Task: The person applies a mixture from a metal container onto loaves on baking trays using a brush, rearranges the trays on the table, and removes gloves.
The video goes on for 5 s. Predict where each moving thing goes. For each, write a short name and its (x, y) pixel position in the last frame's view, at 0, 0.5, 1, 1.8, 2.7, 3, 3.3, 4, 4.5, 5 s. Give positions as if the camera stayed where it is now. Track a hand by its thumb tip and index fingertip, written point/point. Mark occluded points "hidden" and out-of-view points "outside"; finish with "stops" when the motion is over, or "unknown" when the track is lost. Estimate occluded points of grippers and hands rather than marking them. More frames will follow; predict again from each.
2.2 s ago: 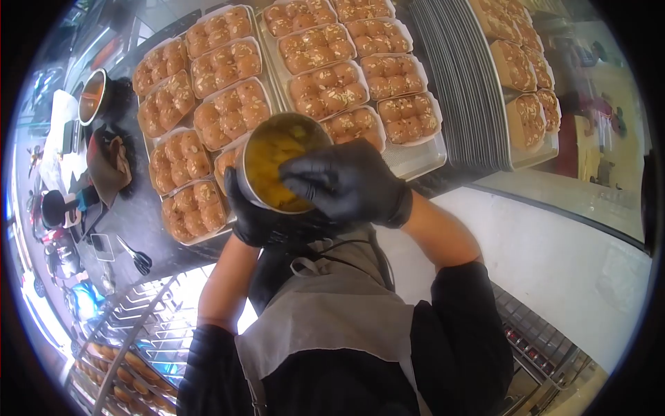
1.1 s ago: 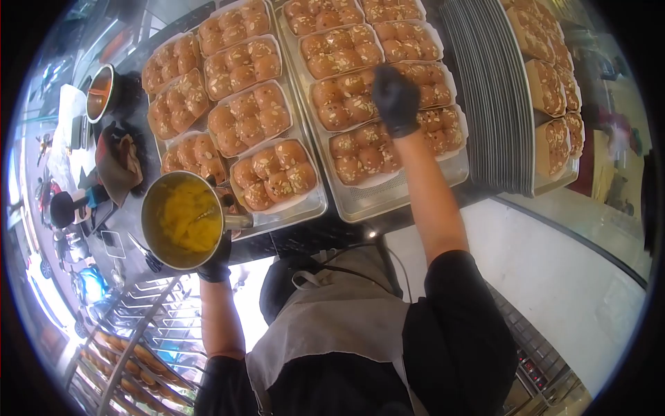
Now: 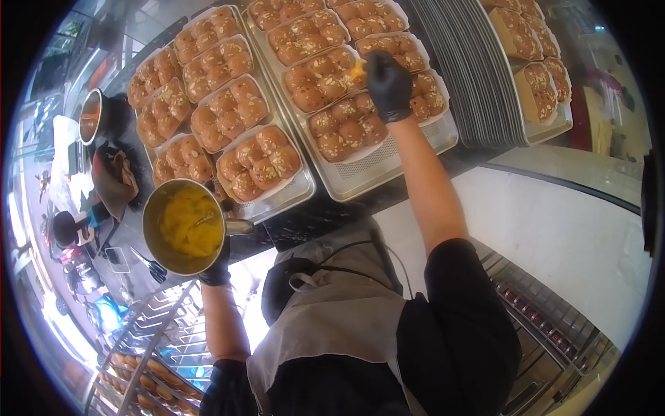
metal cup of yellow glaze: (187, 226) (188, 232) (223, 223) (293, 191) (191, 245) (192, 237) (195, 238) (194, 241) (193, 237) (206, 234)
pastry brush with black handle: (366, 70) (371, 68) (364, 97) (432, 149) (345, 135) (371, 137) (394, 140) (340, 150) (368, 168) (400, 148)
left hand: (223, 226)/(198, 211) (218, 234)/(191, 218) (226, 239)/(210, 211) (261, 205)/(288, 174) (216, 258)/(199, 225) (215, 236)/(198, 215) (198, 245)/(202, 213) (244, 239)/(195, 230) (245, 235)/(199, 223) (206, 241)/(226, 203)
right hand: (358, 62)/(356, 61) (364, 68)/(363, 63) (365, 101)/(363, 93) (474, 143)/(452, 141) (347, 132)/(344, 130) (382, 131)/(381, 129) (383, 141)/(381, 139) (342, 135)/(339, 135) (393, 155)/(383, 152) (397, 157)/(395, 147)

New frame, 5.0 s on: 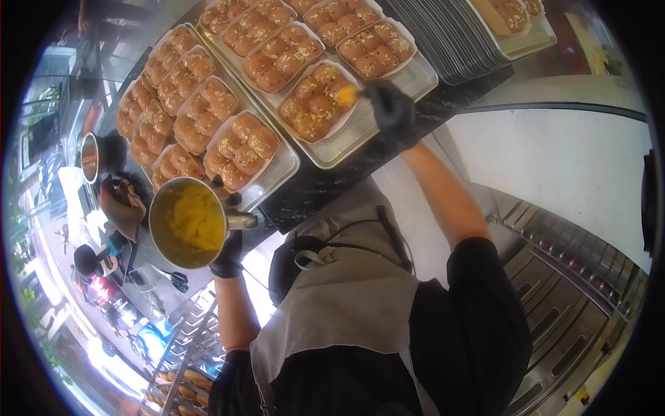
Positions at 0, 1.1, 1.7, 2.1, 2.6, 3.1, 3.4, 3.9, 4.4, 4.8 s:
metal cup of yellow glaze: (191, 222) (317, 103) (169, 138) (168, 207) (159, 168) (166, 142) (171, 150) (181, 120) (228, 139) (313, 117)
pastry brush with black handle: (362, 94) (353, 56) outside outside outside outside outside outside outside (324, 83)
left hand: (190, 227)/(206, 190) (253, 106)/(300, 84) (205, 127)/(205, 114) (177, 182)/(189, 169) (176, 144)/(189, 125) (173, 122)/(193, 100) (176, 134)/(195, 105) (182, 117)/(201, 82) (245, 129)/(242, 112) (251, 140)/(284, 108)
right hand: (361, 103)/(357, 95) (358, 76)/(347, 65) outside outside outside outside outside outside outside (333, 92)/(321, 87)

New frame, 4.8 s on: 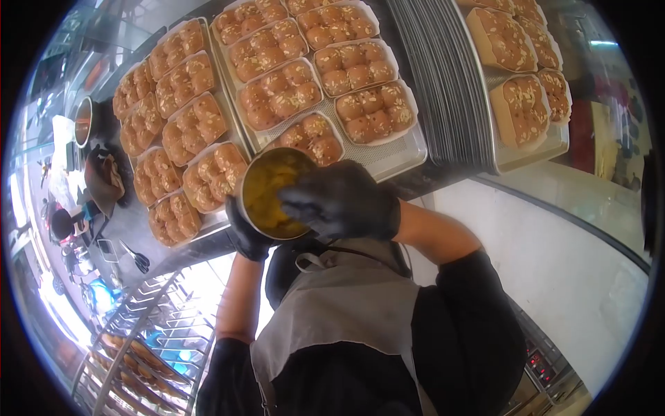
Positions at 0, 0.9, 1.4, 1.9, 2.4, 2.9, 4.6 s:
metal cup of yellow glaze: (282, 193) (167, 168) (172, 186) (181, 186) (228, 185) (255, 207) (261, 204)
pastry brush with black handle: (289, 194) (363, 46) (383, 46) (360, 55) (340, 85) (356, 147) (264, 223)
left hand: (222, 205)/(259, 173) (165, 161)/(197, 128) (182, 181)/(195, 156) (185, 189)/(198, 165) (232, 199)/(213, 174) (249, 228)/(238, 192) (239, 216)/(239, 190)
right hand: (294, 207)/(285, 198) (375, 33)/(371, 36) (374, 41)/(374, 39) (352, 63)/(355, 62) (350, 96)/(346, 88) (381, 147)/(371, 142) (270, 233)/(260, 225)

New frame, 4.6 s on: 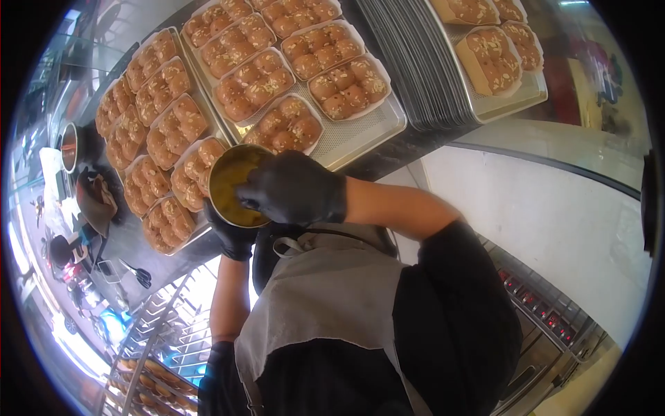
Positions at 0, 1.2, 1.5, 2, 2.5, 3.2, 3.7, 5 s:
metal cup of yellow glaze: (246, 186) (190, 207) (201, 202) (202, 205) (203, 214) (214, 245) (325, 266) (437, 22)
pastry brush with black handle: (247, 193) (373, 61) (369, 75) (356, 98) (342, 124) (386, 108) (331, 266) hidden
left hand: (226, 200)/(224, 176) (199, 217)/(202, 188) (217, 211)/(210, 187) (239, 213)/(218, 191) (242, 223)/(211, 201) (247, 248)/(206, 238) (334, 276)/(320, 234) (436, 82)/(409, 7)
right hand: (254, 203)/(243, 196) (370, 60)/(367, 59) (372, 69)/(369, 69) (384, 87)/(386, 82) (345, 132)/(343, 125) (383, 119)/(383, 110) (337, 275)/(330, 267) unknown

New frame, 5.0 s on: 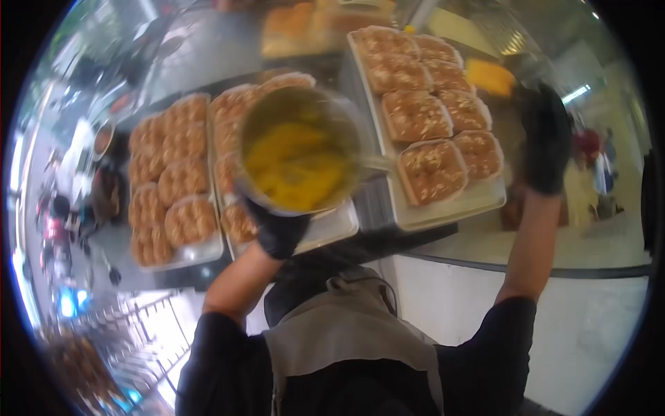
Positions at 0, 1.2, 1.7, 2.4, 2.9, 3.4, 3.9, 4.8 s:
metal cup of yellow glaze: (299, 151) (204, 140) (194, 156) (219, 157) (345, 131) (289, 110) (255, 113) (261, 115)
pastry brush with black handle: (515, 88) (414, 34) (409, 33) (403, 16) (358, 106) (391, 30) (386, 34) (384, 35)
left hand: (284, 189)/(289, 141) (209, 143)/(214, 130) (197, 157)/(207, 143) (235, 166)/(218, 151) (292, 131)/(319, 123) (308, 134)/(275, 104) (293, 132)/(252, 116) (302, 135)/(256, 111)
right hand: (540, 104)/(535, 83) (417, 12)/(417, 18) (411, 9)/(414, 15) (419, 5)/(415, 6) (368, 108)/(359, 100) (404, 16)/(402, 24) (393, 12)/(394, 20) (394, 21)/(391, 31)

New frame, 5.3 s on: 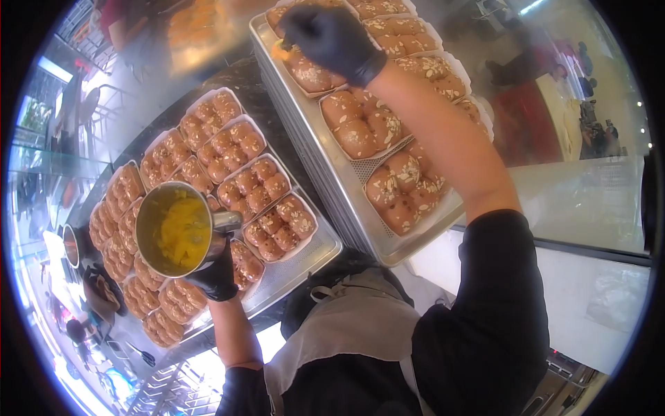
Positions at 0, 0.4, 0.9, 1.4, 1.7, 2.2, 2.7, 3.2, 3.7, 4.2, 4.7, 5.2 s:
metal cup of yellow glaze: (178, 229) (244, 200) (285, 272) (282, 340) (254, 384) (172, 390) (132, 348) stops
pastry brush with black handle: (288, 43) (233, 202) (312, 264) (304, 295) (259, 379) hidden hidden hidden hidden hidden hidden hidden
almond-topped loaf in paper liner: (242, 266) (242, 266) (242, 266) (242, 266) (242, 266) (242, 266) (242, 266) (242, 266) (240, 260) (189, 314) (194, 295) (194, 295)
almond-topped loaf in paper liner: (279, 228) (279, 228) (279, 228) (279, 228) (279, 228) (279, 228) (279, 228) (279, 228) (279, 228) (279, 228) (279, 228) (245, 319)
almond-topped loaf in paper liner: (163, 328) (163, 328) (163, 328) (163, 328) (163, 328) (163, 328) (163, 328) (156, 322) (151, 310) (156, 312) (156, 312) (145, 301)
left hand: (229, 226)/(164, 233) (189, 227)/(216, 189) (232, 265)/(277, 243) (256, 350)/(245, 325) (267, 390)/(247, 381) (186, 390)/(173, 386) (169, 359)/(161, 352) (154, 344)/(157, 331) (171, 334)/(165, 324) (175, 339)/(189, 334) (163, 343)/(169, 334) (138, 336)/(147, 319)
right hand: (298, 24)/(300, 32) (271, 178)/(252, 169) (361, 277)/(354, 253) (331, 323)/(321, 313) (279, 385)/(273, 378) (199, 337)/(197, 338) (177, 302)/(173, 301) (255, 299)/(251, 301) (260, 278)/(266, 278) (201, 330)/(206, 323) (296, 256)/(296, 250) (270, 327)/(271, 317)

